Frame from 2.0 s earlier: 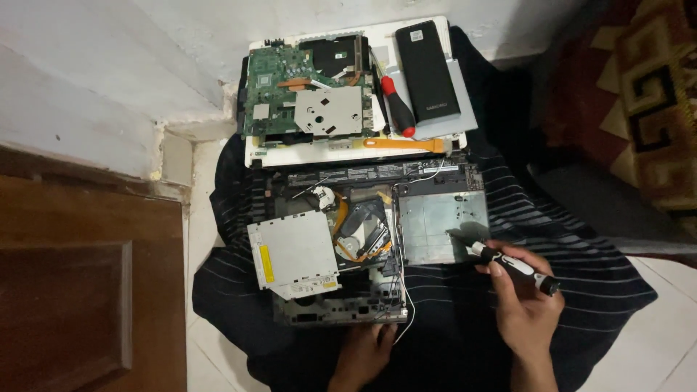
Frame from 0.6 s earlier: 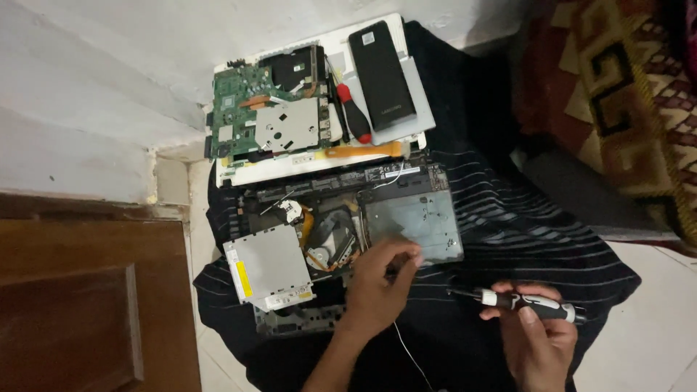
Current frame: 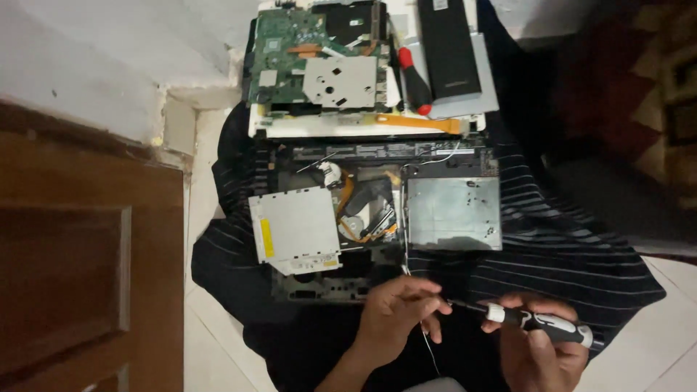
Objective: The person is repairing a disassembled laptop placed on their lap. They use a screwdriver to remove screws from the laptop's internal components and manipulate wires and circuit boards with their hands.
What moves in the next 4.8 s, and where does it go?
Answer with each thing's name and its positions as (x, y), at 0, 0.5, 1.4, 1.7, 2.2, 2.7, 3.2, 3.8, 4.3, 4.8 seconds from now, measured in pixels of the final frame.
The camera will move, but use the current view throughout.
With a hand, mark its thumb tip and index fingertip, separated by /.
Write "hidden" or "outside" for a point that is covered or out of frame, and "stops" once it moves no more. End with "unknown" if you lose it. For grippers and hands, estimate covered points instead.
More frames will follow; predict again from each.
black and white screwdriver: (527, 320) (496, 324) (491, 333) (497, 329) (499, 317) (496, 304) (491, 296) (489, 296) (469, 291) (479, 291)
left hand: (434, 299)/(441, 292) (392, 315)/(397, 319) (369, 297)/(377, 284) (371, 285)/(381, 272) (388, 274)/(393, 266) (392, 254)/(395, 235) (389, 257)/(397, 238) (386, 268)/(401, 263) (393, 272)/(395, 276) (397, 278)/(413, 287)
right hand: (536, 333)/(529, 306) (505, 333)/(497, 311) (500, 345)/(494, 320) (508, 340)/(500, 319) (509, 327)/(503, 305) (506, 311)/(499, 294) (500, 302)/(493, 285) (497, 302)/(490, 286) (481, 294)/(469, 280) (491, 296)/(484, 279)

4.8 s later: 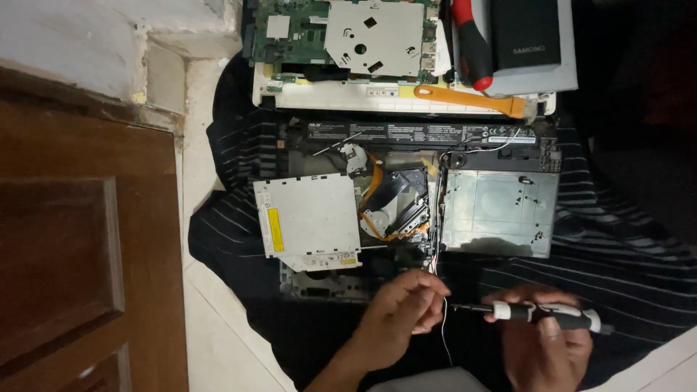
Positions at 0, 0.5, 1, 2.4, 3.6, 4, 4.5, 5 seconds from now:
black and white screwdriver: (529, 314) (540, 342) (549, 389) outside (501, 371) (473, 368) (466, 368) (501, 360)
left hand: (430, 289)/(446, 298) (460, 327)/(460, 326) (450, 360)/(454, 352) (445, 359)/(437, 363) (408, 375)/(438, 289) (443, 383)/(440, 291) (451, 383)/(444, 295) (430, 364)/(446, 307)
right hand: (544, 323)/(535, 299) (549, 350)/(547, 333) outside/(556, 378) outside/(534, 372) (456, 354)/(458, 352) (442, 348)/(443, 340) (438, 352)/(438, 341) (460, 345)/(457, 348)

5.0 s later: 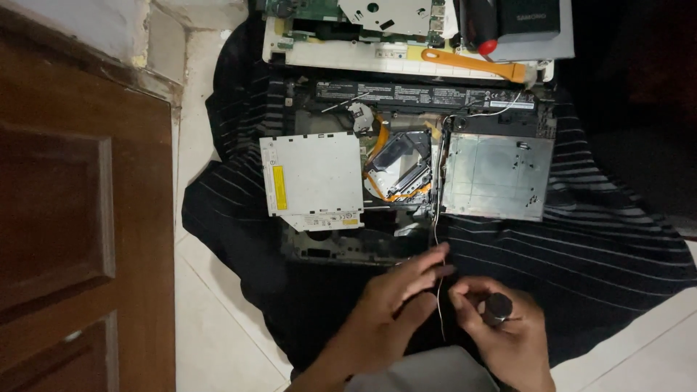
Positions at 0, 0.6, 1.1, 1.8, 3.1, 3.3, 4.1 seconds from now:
black and white screwdriver: (495, 308) (530, 309) (546, 311) (542, 307) (453, 214) (451, 211) (458, 212)
left hand: (434, 293)/(447, 251) (381, 301)/(384, 311) (375, 285)/(377, 291) (387, 310)/(396, 305) (422, 192)/(429, 188) (423, 192)/(428, 184) (412, 192)/(419, 184)
right hand: (457, 297)/(453, 299) (483, 292)/(484, 292) (493, 292)/(494, 294) (490, 294)/(490, 293) (433, 208)/(437, 194) (428, 207)/(434, 192) (435, 207)/(440, 196)

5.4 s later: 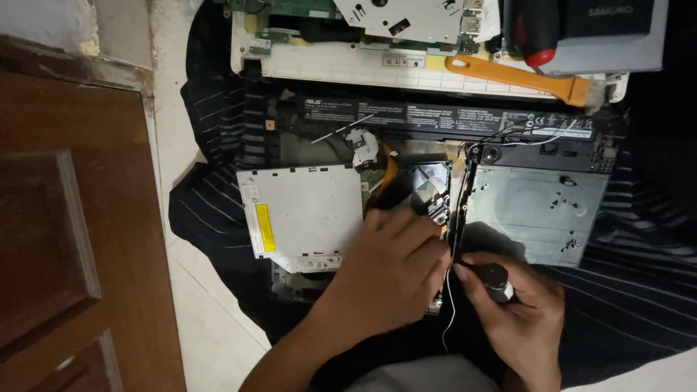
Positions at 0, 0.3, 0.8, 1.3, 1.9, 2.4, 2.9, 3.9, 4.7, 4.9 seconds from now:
black and white screwdriver: (492, 280) (478, 296) (476, 295) (481, 286) (474, 270) (479, 266) (478, 272) (526, 299) (567, 371) (536, 379)
left hand: (446, 253)/(440, 254) (445, 278)/(446, 276) (428, 272)/(443, 258) (427, 271)/(444, 264) (439, 252)/(443, 250) (431, 247)/(430, 245) (430, 251)/(430, 245) (421, 255)/(427, 255) (419, 347)/(413, 340) (412, 362)/(412, 343)
right hand: (460, 269)/(467, 260) (447, 284)/(452, 272) (443, 285)/(449, 271) (448, 275)/(455, 264) (451, 261)/(454, 251) (449, 259)/(452, 253) (449, 262)/(454, 253) (487, 276)/(489, 272) outside/(587, 347) outside/(555, 365)

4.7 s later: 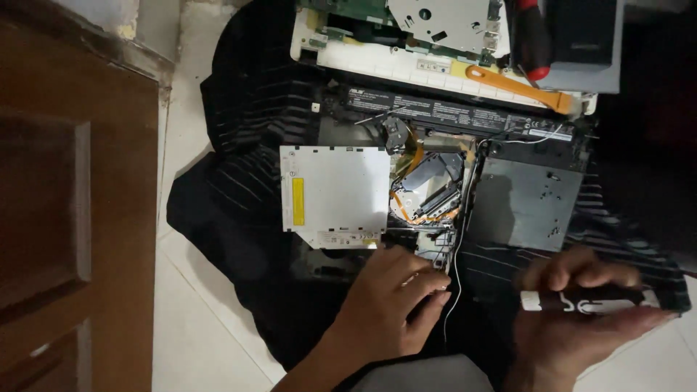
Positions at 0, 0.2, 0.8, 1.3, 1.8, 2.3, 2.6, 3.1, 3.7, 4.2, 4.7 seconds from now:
black and white screwdriver: (572, 302) (548, 308) (532, 325) (458, 308) (513, 287) (538, 266) (510, 257) (495, 247) (494, 247) (475, 258) (485, 257)
left hand: (446, 293)/(444, 284) (440, 307)/(441, 289) (469, 337)/(475, 324) (464, 309)/(476, 305) (491, 318)/(496, 284) (439, 228)/(462, 196) (433, 223)/(454, 205) (426, 224)/(453, 204) (427, 223)/(451, 205) (431, 218)/(453, 207) (437, 222)/(454, 210)
right hand: (664, 317)/(584, 285) (603, 315)/(561, 300) (516, 336)/(551, 330) (462, 334)/(486, 318) (533, 315)/(549, 298) (557, 298)/(565, 270) (526, 285)/(526, 254) (512, 275)/(511, 247) (510, 277)/(508, 242) (468, 278)/(482, 250) (475, 270)/(488, 248)

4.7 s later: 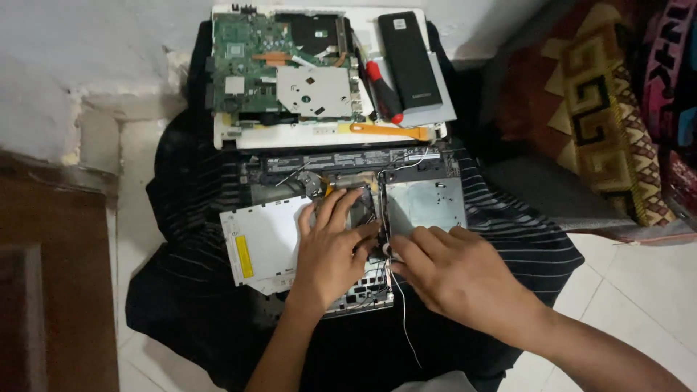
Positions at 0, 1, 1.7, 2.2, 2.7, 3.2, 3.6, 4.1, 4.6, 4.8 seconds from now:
black and white screwdriver: (396, 254) (407, 234) (397, 241) (389, 246) (391, 251) (391, 246) (389, 249) (391, 245) (384, 249) (385, 248)
left hand: (369, 244)/(379, 230) (373, 239)/(388, 224) (382, 236)/(380, 230) (356, 250)/(380, 230) (359, 257)/(376, 228) (359, 257)/(375, 226) (358, 250)/(374, 228) (356, 259)/(372, 236) stops
right hand: (393, 266)/(396, 247) (404, 235)/(402, 239) (400, 239)/(397, 239) (386, 260)/(401, 251) (400, 268)/(386, 243) (394, 262)/(392, 236) (385, 261)/(391, 242) stops

